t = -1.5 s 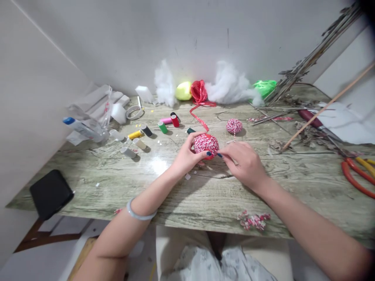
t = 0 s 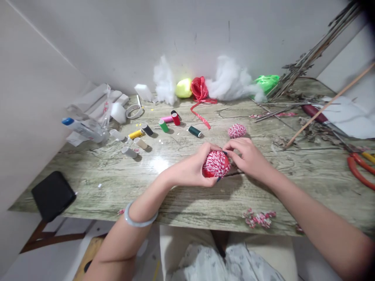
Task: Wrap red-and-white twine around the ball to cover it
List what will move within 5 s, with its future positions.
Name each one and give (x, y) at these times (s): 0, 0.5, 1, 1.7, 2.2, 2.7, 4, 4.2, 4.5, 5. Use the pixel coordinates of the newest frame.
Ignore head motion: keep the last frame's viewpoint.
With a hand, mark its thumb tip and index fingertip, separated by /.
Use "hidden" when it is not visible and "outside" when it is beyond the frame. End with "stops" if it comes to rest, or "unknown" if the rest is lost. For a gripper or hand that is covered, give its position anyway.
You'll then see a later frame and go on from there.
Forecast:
large red ball wrapped in twine: (216, 163) (216, 157) (215, 154) (208, 145) (207, 145) (215, 160) (215, 158) (216, 159) (210, 147) (209, 145)
left hand: (216, 182)/(223, 154) (225, 172)/(220, 146) (224, 167)/(218, 142) (213, 145)/(208, 139) (211, 144)/(211, 143) (214, 175)/(218, 150) (227, 176)/(218, 146) (228, 177)/(224, 145) (219, 154)/(210, 137) (211, 144)/(210, 136)

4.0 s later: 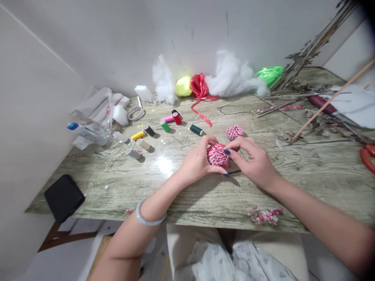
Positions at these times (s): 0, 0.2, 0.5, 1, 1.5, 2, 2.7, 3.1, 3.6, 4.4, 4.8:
large red ball wrapped in twine: (217, 156) (219, 157) (212, 145) (211, 143) (213, 145) (193, 134) (148, 124) (143, 121) (206, 140) (211, 145) (211, 148)
small red-and-white twine ball: (235, 133) (235, 133) (235, 133) (235, 133) (238, 145) (239, 153) (262, 131) (265, 116) (260, 124) stops
left hand: (230, 174)/(220, 144) (231, 175)/(226, 143) (221, 152)/(211, 134) (212, 142)/(211, 133) (213, 144)/(214, 134) (190, 126)/(196, 128) (133, 115)/(147, 117) (127, 114)/(142, 114) (214, 145)/(205, 130) (212, 142)/(210, 136) (212, 146)/(212, 140)
right hand: (229, 152)/(226, 153) (230, 152)/(226, 155) (228, 155)/(223, 158) (228, 155)/(225, 158) (228, 156)/(225, 160) (228, 152)/(228, 153) (253, 136)/(251, 125) (276, 110)/(287, 91) (211, 171)/(216, 133) (219, 158)/(216, 162) (219, 161)/(220, 166)

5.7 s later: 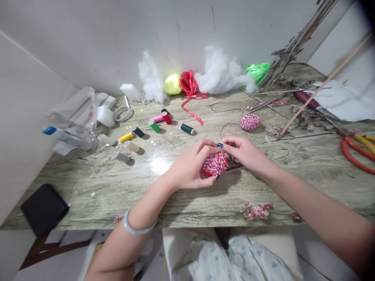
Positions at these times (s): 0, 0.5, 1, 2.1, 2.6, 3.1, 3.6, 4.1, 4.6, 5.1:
large red ball wrapped in twine: (214, 163) (213, 158) (211, 157) (201, 146) (206, 146) (212, 161) (216, 166) (212, 158) (207, 150) (205, 148)
left hand: (217, 180)/(221, 153) (217, 171)/(216, 143) (221, 171)/(214, 142) (207, 147)/(201, 134) (199, 148)/(199, 140) (208, 173)/(212, 148) (219, 184)/(223, 155) (217, 172)/(212, 147) (216, 160)/(210, 138) (211, 150)/(202, 136)
right hand: (218, 147)/(219, 151) (223, 145)/(219, 147) (223, 150)/(220, 151) (219, 159)/(215, 162) (217, 160)/(215, 162) (218, 163)/(211, 163) (220, 152)/(218, 156) (225, 145)/(222, 147) (223, 149)/(221, 152) (220, 153)/(217, 155)

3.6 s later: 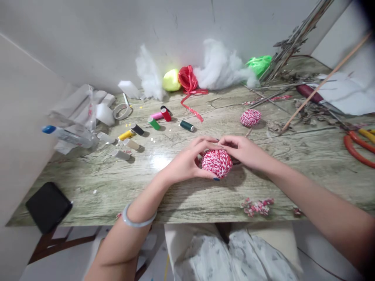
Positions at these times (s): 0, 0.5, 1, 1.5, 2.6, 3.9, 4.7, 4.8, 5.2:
large red ball wrapped in twine: (216, 162) (212, 154) (206, 147) (205, 144) (205, 142) (209, 149) (207, 141) (206, 140) (203, 136)
left hand: (219, 181)/(223, 151) (217, 168)/(212, 143) (216, 156)/(209, 134) (210, 147)/(202, 133) (195, 136)/(205, 130) (214, 156)/(208, 137) (206, 139)/(201, 131) (203, 137)/(199, 131) (195, 134)/(197, 125)
right hand: (219, 148)/(218, 152) (225, 141)/(222, 143) (223, 145)/(221, 148) (220, 149)/(217, 151) (220, 148)/(220, 152) (222, 144)/(221, 147) (222, 149)/(218, 152) (220, 150)/(217, 153) (219, 148)/(219, 150)

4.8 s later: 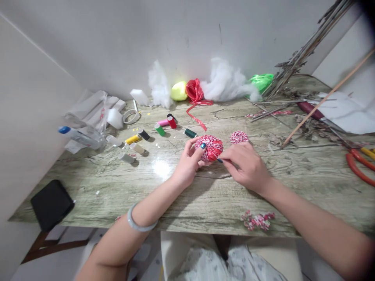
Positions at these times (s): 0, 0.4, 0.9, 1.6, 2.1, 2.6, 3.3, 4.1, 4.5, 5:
large red ball wrapped in twine: (209, 149) (206, 145) (215, 164) (212, 158) (207, 151) (206, 152) (188, 138) (160, 125) (199, 148) (205, 148)
left hand: (207, 146)/(203, 139) (199, 143)/(201, 135) (215, 167)/(217, 148) (218, 167)/(217, 145) (210, 153)/(206, 140) (213, 156)/(209, 139) (181, 129)/(190, 133) (149, 118)/(161, 118) (203, 147)/(198, 142) (208, 149)/(200, 139)
right hand: (223, 159)/(220, 162) (221, 158)/(221, 160) (225, 157)/(221, 158) (227, 149)/(226, 152) (223, 155)/(220, 158) (220, 161)/(214, 165) (223, 152)/(218, 155) (253, 131)/(251, 114) (225, 153)/(222, 151) (208, 168)/(212, 145)

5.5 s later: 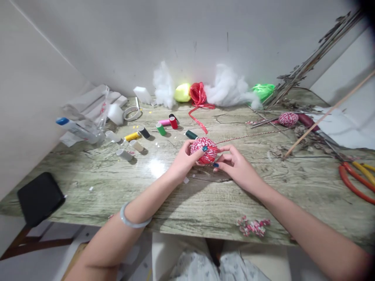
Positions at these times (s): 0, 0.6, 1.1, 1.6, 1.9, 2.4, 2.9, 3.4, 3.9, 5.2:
large red ball wrapped in twine: (204, 151) (209, 160) (213, 168) (214, 166) (210, 163) (205, 153) (204, 150) (212, 166) (213, 163) (210, 152)
left hand: (206, 148)/(200, 144) (210, 161)/(210, 150) (217, 183)/(221, 156) (216, 181)/(216, 152) (217, 177)/(219, 153) (213, 163)/(205, 143) (205, 150)/(202, 142) (217, 177)/(218, 153) (218, 176)/(223, 152) (209, 152)/(203, 144)
right hand: (215, 163)/(218, 153) (214, 168)/(216, 172) (224, 153)/(224, 156) (228, 154)/(225, 156) (225, 162)/(220, 163) (219, 170)/(215, 170) (218, 168)/(215, 171) (225, 160)/(221, 162) (227, 153)/(225, 155) (222, 163)/(218, 162)

